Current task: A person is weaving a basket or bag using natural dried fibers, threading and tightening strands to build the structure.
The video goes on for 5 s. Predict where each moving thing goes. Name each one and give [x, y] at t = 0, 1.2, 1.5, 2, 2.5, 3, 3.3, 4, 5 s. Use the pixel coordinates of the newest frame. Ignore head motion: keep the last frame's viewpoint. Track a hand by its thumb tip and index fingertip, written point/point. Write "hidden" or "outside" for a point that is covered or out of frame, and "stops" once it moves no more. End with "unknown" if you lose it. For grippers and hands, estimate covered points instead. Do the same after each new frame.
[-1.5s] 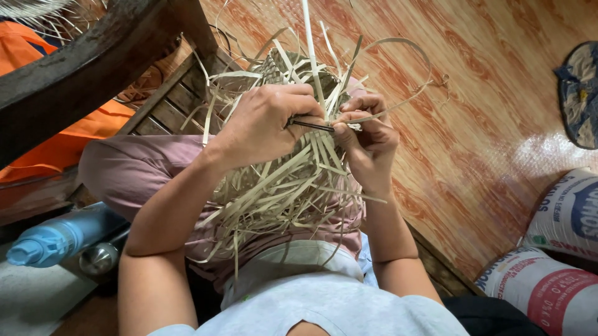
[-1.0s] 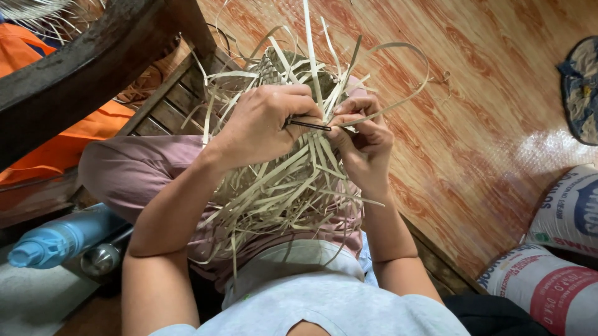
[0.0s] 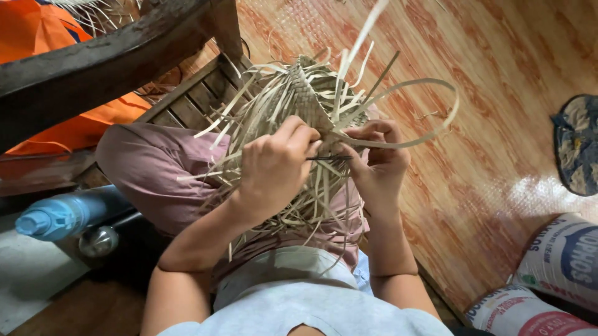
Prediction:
partly woven straw basket: [299, 140] [303, 137] [313, 135] [313, 132] stops
thin black weaving tool: [322, 158] [301, 144] [199, 142] [181, 161] [161, 148] [109, 171] hidden hidden [343, 133]
left hand: [316, 145]/[314, 140] [290, 128]/[289, 123] [201, 142]/[191, 137] [181, 165]/[173, 163] [161, 153]/[151, 153] [136, 157]/[136, 154] [94, 217]/[108, 259] [309, 139]/[309, 132] [333, 133]/[336, 131]
right hand: [333, 145]/[361, 131] [349, 138]/[377, 135] [371, 138]/[388, 125] [369, 138]/[385, 129] [367, 145]/[380, 123] [367, 150]/[380, 129] [361, 142]/[361, 127] [368, 127]/[378, 127] [367, 131]/[384, 123]

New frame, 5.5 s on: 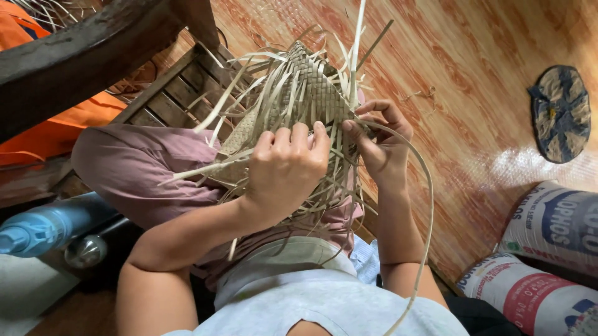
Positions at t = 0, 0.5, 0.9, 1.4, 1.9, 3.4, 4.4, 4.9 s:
thin black weaving tool: [330, 127] [335, 125] hidden hidden hidden [319, 128] [349, 130] [348, 130]
left hand: [311, 130]/[316, 126] [304, 132]/[324, 129] [294, 137]/[318, 129] [303, 133]/[321, 130] [299, 134]/[323, 125] [320, 128]/[319, 128] [337, 128]/[336, 127] [333, 128]/[337, 128]
right hand: [344, 121]/[360, 111] [349, 125]/[362, 114] [354, 123]/[369, 111] [352, 128]/[368, 116] [350, 130]/[373, 117] [484, 106]/[477, 98] [384, 133]/[374, 126] [385, 142]/[381, 144]

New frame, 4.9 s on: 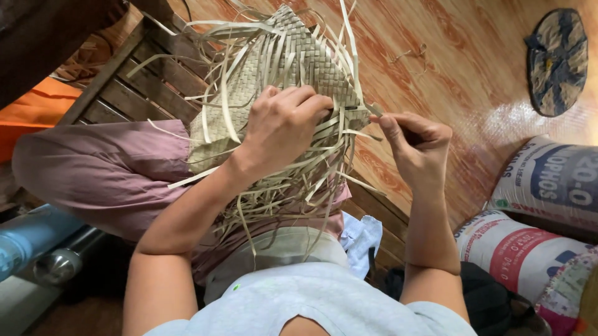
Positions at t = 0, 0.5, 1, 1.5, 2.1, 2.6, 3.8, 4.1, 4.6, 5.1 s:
partly woven straw basket: [280, 103] [287, 103] [285, 103] [282, 104] [282, 110] [279, 114] [285, 117] [288, 114] stops
thin black weaving tool: [338, 108] [346, 110] [301, 112] [296, 117] [310, 135] [311, 138] [167, 139] [128, 139] [112, 128] [250, 139]
left hand: [322, 107]/[326, 107] [309, 112]/[333, 109] [299, 116]/[333, 108] [297, 121]/[332, 108] [310, 147]/[310, 132] [299, 145]/[306, 134] [276, 124]/[272, 116] [138, 131]/[134, 132] [121, 139]/[114, 146] [278, 131]/[285, 122]
right hand: [381, 121]/[376, 123] [368, 118]/[371, 119] [362, 117]/[365, 119] [354, 115]/[355, 118] [353, 116]/[354, 119] [341, 117]/[353, 109] [343, 132]/[363, 100] [350, 136]/[364, 113] [353, 142]/[366, 117] [358, 127]/[356, 117]

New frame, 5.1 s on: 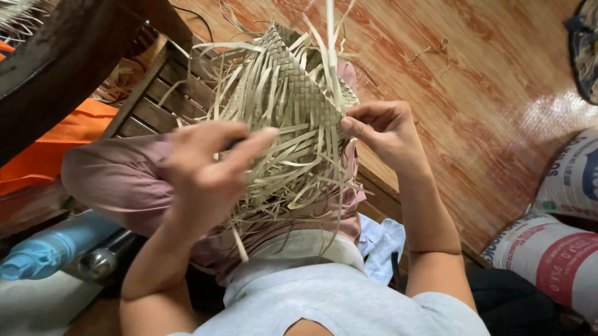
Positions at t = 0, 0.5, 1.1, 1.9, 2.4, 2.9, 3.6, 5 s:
partly woven straw basket: [280, 121] [280, 119] [277, 120] [265, 124] [270, 126] [266, 117] [269, 121] [258, 114]
thin black weaving tool: [234, 145] [308, 122] [327, 119] [319, 130] [325, 137] [320, 129] [318, 127] [306, 136]
left hand: [261, 136]/[266, 128] [282, 128]/[302, 117] [299, 118]/[318, 120] [306, 128]/[321, 127] [314, 133]/[329, 132] [308, 129]/[327, 125] [297, 130]/[327, 124] [286, 138]/[313, 131]
right hand: [345, 128]/[343, 119] [342, 129]/[340, 119] [334, 133]/[334, 120] [354, 61]/[355, 53] outside [362, 113]/[364, 116] [365, 136]/[366, 133] [341, 117]/[342, 118]

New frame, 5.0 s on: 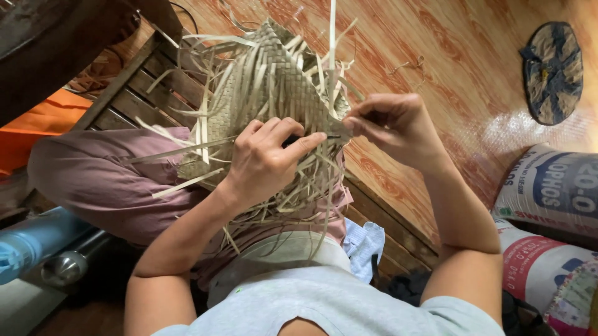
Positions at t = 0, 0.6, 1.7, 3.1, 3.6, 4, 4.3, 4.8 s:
partly woven straw basket: [266, 114] [265, 113] [271, 115] [280, 121] [284, 122] [279, 122] stops
thin black weaving tool: [313, 138] [312, 143] [313, 142] [313, 113] [323, 117] [316, 119] [314, 122] [317, 127]
left hand: [291, 139]/[321, 134] [298, 132]/[311, 126] [296, 128]/[311, 129] [311, 109]/[304, 113] [317, 113]/[315, 116] [304, 120]/[311, 117] [301, 123]/[309, 121] [304, 125]/[311, 127]
right hand: [349, 121]/[350, 122] [342, 110]/[347, 112] [346, 103]/[352, 108] [351, 115]/[353, 115] [344, 120]/[349, 121] [340, 117]/[344, 121] [339, 122]/[342, 123] [347, 127]/[348, 126]

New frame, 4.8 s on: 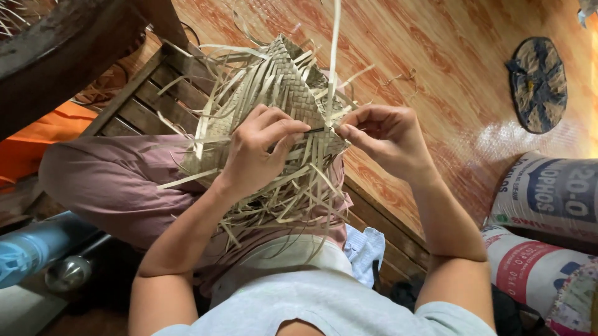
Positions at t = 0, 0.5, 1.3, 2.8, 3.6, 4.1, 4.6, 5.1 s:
partly woven straw basket: [271, 126] [270, 126] [264, 124] [269, 128] [283, 129] [277, 131] stops
thin black weaving tool: [311, 131] [312, 131] [305, 134] [302, 137] [231, 164] [230, 114] [229, 37] [309, 141]
left hand: [299, 129]/[306, 130] [294, 124]/[304, 131] [289, 127]/[293, 135] [304, 144]/[302, 145] [239, 166]/[239, 164] [303, 137]/[306, 118] outside [283, 137]/[287, 135]
right hand: [340, 130]/[342, 129] [346, 135]/[346, 134] [336, 134]/[336, 133] [325, 161]/[329, 116] [332, 151]/[352, 84] [317, 155]/[354, 85] [324, 153]/[353, 84] [321, 136]/[330, 122]

